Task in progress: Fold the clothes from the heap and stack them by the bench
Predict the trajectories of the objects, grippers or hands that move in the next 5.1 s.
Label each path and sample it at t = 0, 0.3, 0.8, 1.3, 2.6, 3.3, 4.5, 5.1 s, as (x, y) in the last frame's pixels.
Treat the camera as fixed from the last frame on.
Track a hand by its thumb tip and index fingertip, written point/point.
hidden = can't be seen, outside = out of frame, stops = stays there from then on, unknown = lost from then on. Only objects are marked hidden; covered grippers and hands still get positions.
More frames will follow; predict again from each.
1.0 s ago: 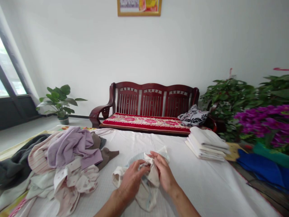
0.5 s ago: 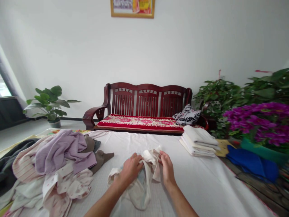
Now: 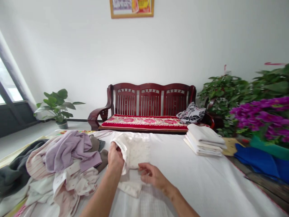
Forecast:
cream top with pale blue ribbed panel: (132, 158) (136, 154) (143, 158) (145, 140) (149, 171) (151, 170) (150, 170) (148, 169)
left hand: (114, 141)/(119, 140) (123, 139)/(125, 138) (120, 133)/(116, 133) (111, 120)/(108, 121) (138, 168)/(138, 157) (142, 177)/(144, 165) (137, 149)/(137, 150) (131, 140)/(130, 138)
right hand: (141, 179)/(138, 166) (126, 191)/(131, 167) (160, 147)/(157, 146) (184, 120)/(182, 118) (163, 167)/(160, 159) (196, 160)/(198, 162) (173, 158)/(168, 150) (169, 158)/(165, 148)

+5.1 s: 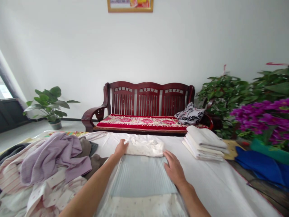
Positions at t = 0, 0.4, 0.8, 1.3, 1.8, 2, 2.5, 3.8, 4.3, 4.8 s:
left hand: (126, 143)/(125, 141) (126, 147)/(125, 141) (117, 158)/(114, 154) (105, 172)/(107, 172) (139, 153)/(139, 152) (130, 160)/(134, 157) (124, 163)/(130, 154) (122, 140)/(122, 143) (134, 156)/(134, 148) (119, 168)/(122, 158)
right hand: (167, 163)/(162, 152) (164, 162)/(159, 156) (165, 162)/(159, 156) (164, 162)/(159, 156) (164, 164)/(158, 157) (163, 162)/(157, 159) (158, 152)/(156, 152) (163, 147)/(162, 147) (156, 154)/(155, 148) (171, 167)/(165, 161)

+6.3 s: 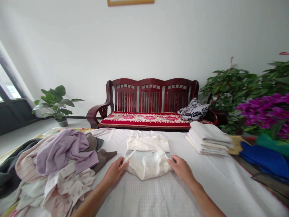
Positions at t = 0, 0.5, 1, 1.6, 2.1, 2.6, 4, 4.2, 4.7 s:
cream top with pale blue ribbed panel: (147, 158) (148, 154) (148, 155) (148, 146) (149, 142) (148, 143) (144, 144) (146, 144) (152, 142)
left hand: (128, 160)/(123, 167) (121, 156)/(122, 163) (124, 163)/(125, 157) (127, 142)/(127, 144) (128, 132)/(126, 130) (128, 146)/(127, 147) (131, 143)/(127, 136) (133, 142)/(130, 140) (143, 131)/(142, 133)
right hand: (168, 159)/(171, 164) (177, 158)/(173, 155) (174, 163)/(169, 158) (174, 148)/(172, 147) (168, 135)/(169, 133) (168, 148)/(169, 151) (151, 144)/(151, 138) (147, 147)/(147, 141) (148, 148)/(147, 141)

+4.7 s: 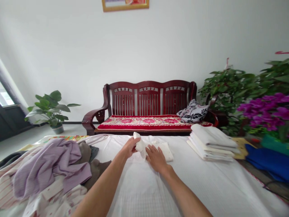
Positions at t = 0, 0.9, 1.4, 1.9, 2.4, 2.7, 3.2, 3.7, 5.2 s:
cream top with pale blue ribbed panel: (151, 149) (167, 148) (161, 148) (173, 147) hidden (229, 128) (226, 131) (221, 133) hidden
left hand: (141, 138)/(140, 139) (161, 153)/(161, 146) (156, 144)/(152, 144) (161, 147)/(160, 142) (155, 156)/(155, 151) (146, 168)/(143, 161) (146, 169)/(145, 164) (146, 170)/(147, 166) (78, 172)/(73, 160)
right hand: (147, 156)/(146, 148) (171, 150)/(172, 140) (165, 150)/(163, 145) (170, 145)/(169, 141) (192, 134)/(188, 130) (220, 125)/(220, 126) (221, 128)/(223, 128) (205, 127)/(206, 125) (152, 176)/(151, 168)

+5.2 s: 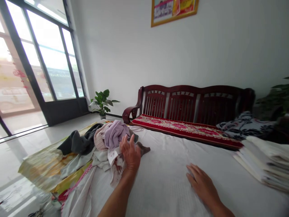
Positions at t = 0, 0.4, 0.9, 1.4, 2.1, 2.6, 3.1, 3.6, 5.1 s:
lilac ribbed pants: (116, 133) (118, 136) (150, 146) (164, 163) (170, 165) (168, 162) (166, 171) (161, 171) (196, 175)
left hand: (135, 145)/(133, 135) (113, 141)/(106, 135) (171, 168)/(174, 157) (150, 161)/(156, 151) (154, 154)/(155, 155) (158, 158)/(160, 158) (168, 167)/(172, 166) (150, 153)/(145, 148) (151, 160)/(156, 159)
right hand: (189, 173)/(187, 167) (188, 174)/(186, 167) (190, 174)/(187, 166) (186, 175)/(181, 164) (220, 168)/(221, 165) (198, 171)/(196, 159) (201, 169)/(197, 167) (187, 172)/(181, 166) (258, 181)/(249, 169)

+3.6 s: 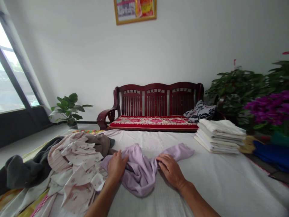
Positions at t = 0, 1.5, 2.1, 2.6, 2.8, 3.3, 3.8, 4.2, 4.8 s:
lilac ribbed pants: (141, 169) (170, 162) (173, 162) (191, 162) (188, 163) (176, 154) (169, 169) (169, 170) (172, 164)
left hand: (126, 155)/(121, 151) (127, 162)/(133, 159) (126, 158)/(129, 151) (152, 152)/(156, 151) (161, 149)/(162, 151) (145, 139)/(146, 138) (131, 157)/(137, 153) (129, 153)/(131, 153) (127, 147)/(127, 142)
right hand: (159, 163)/(155, 159) (207, 152)/(202, 145) (210, 148)/(207, 140) (235, 157)/(233, 147) (232, 160)/(232, 150) (218, 158)/(219, 149) (211, 150)/(209, 150) (196, 164)/(193, 158) (204, 151)/(207, 150)

